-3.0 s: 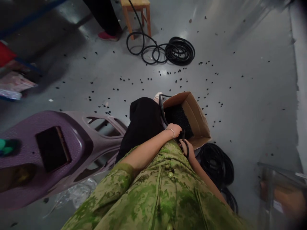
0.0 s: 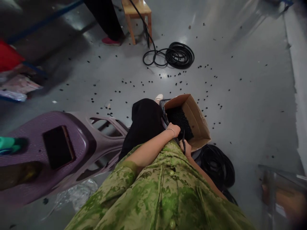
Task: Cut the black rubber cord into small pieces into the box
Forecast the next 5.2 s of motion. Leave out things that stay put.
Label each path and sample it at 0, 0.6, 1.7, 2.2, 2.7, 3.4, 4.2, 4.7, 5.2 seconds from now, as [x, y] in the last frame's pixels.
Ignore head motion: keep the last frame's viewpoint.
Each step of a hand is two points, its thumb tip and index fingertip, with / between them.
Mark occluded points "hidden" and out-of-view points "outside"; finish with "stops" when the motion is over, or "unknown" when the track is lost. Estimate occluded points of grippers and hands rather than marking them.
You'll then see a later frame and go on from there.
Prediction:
black-handled scissors: [184, 141] [186, 143] [188, 147] [187, 145] [187, 145] [185, 142] stops
right hand: [180, 141]/[179, 142] [181, 144]/[181, 142] [186, 144]/[186, 142] [184, 146]/[184, 144] [183, 147]/[183, 144] [181, 142]/[180, 139] stops

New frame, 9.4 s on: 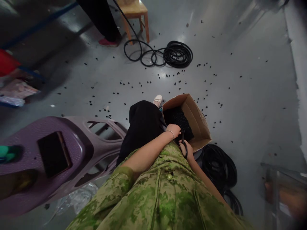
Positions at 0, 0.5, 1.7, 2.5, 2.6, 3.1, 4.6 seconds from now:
left hand: [180, 133]/[178, 133] [179, 132]/[177, 132] [177, 136]/[178, 136] [178, 133]/[177, 133] [178, 133]/[176, 133] [180, 132]/[179, 133] [180, 140]/[179, 139]

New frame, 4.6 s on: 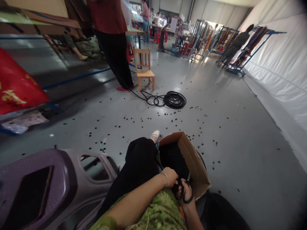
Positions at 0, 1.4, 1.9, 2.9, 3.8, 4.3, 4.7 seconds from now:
black-handled scissors: [185, 187] [184, 185] [184, 191] [181, 189] [180, 188] [178, 187] [177, 186]
left hand: [176, 184]/[175, 182] [176, 185]/[175, 183] [177, 174]/[175, 173] [177, 175]/[176, 175] [177, 177]/[176, 177] [174, 177]/[174, 177] [175, 175]/[173, 175]
right hand: [182, 179]/[181, 180] [180, 178]/[180, 177] [179, 186]/[179, 181] [176, 186]/[175, 184] [175, 185]/[174, 184] [174, 186]/[173, 187] [174, 186]/[173, 188]

